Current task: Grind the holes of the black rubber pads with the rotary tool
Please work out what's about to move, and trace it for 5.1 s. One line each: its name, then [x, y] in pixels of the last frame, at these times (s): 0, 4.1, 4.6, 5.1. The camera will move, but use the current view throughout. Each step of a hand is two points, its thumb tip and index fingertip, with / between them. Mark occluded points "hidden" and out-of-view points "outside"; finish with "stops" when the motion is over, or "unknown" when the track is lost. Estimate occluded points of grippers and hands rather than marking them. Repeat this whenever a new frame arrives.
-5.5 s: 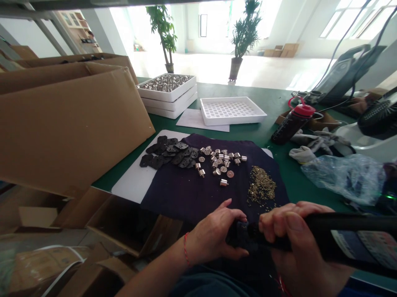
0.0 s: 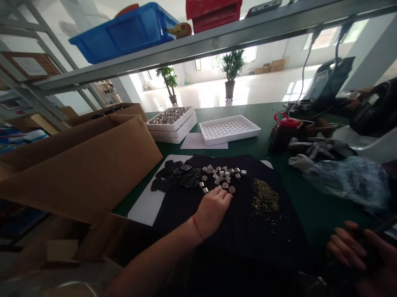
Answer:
black electric rotary tool: [372, 252] hidden hidden outside
left hand: [227, 202]/[233, 203] [250, 272]/[246, 226] [251, 273]/[248, 227] [241, 265]/[247, 228]

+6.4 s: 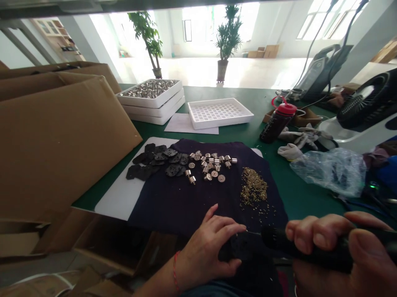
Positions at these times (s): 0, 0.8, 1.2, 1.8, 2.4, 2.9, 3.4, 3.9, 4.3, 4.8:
black electric rotary tool: [335, 250] [319, 244] [318, 243] [311, 239] [304, 232] [321, 236] [352, 243] [378, 249] [340, 255] [309, 233]
left hand: [235, 259]/[245, 229] [236, 260]/[242, 223] [236, 260]/[241, 222] [237, 262]/[242, 223] stops
right hand: [339, 225]/[350, 224] [320, 222]/[328, 219] [316, 224]/[324, 220] [307, 223]/[317, 216] [261, 208]/[276, 218] [283, 208]/[296, 209] unknown

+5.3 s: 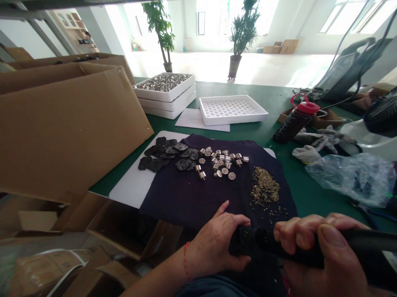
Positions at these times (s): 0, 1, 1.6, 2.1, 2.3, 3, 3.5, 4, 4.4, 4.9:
black electric rotary tool: [329, 248] [321, 260] [341, 266] outside outside outside [342, 251] [332, 245] [322, 232] [320, 233]
left hand: [249, 262]/[251, 225] [252, 263]/[251, 226] [252, 263]/[250, 225] [244, 257]/[251, 223] [242, 255]/[250, 224] [246, 259]/[252, 224] [250, 263]/[255, 216] [252, 265]/[253, 214] stops
right hand: [309, 221]/[328, 230] [268, 221]/[288, 236] [294, 222]/[313, 227] unknown

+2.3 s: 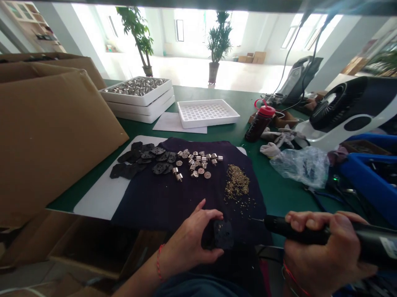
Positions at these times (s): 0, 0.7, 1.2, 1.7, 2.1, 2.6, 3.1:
black electric rotary tool: [332, 234] [318, 231] [281, 225] [272, 222] [264, 212] [262, 213] [259, 216]
left hand: [218, 249]/[223, 218] [220, 251]/[224, 217] [225, 255]/[227, 210] stops
right hand: [324, 215]/[332, 221] [320, 216]/[333, 215] [281, 205]/[296, 205] [268, 201]/[281, 200] [253, 192]/[266, 190] [248, 191]/[263, 190] [244, 192]/[257, 195]

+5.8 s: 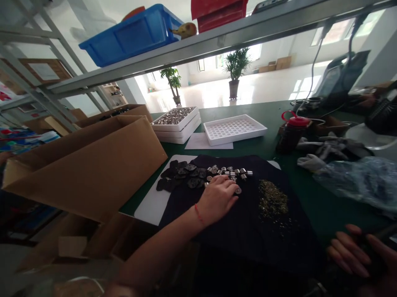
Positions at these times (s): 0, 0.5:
small silver metal cylinder: [238, 191] [252, 212]
left hand: [234, 194]/[236, 190] [245, 215]/[252, 212]

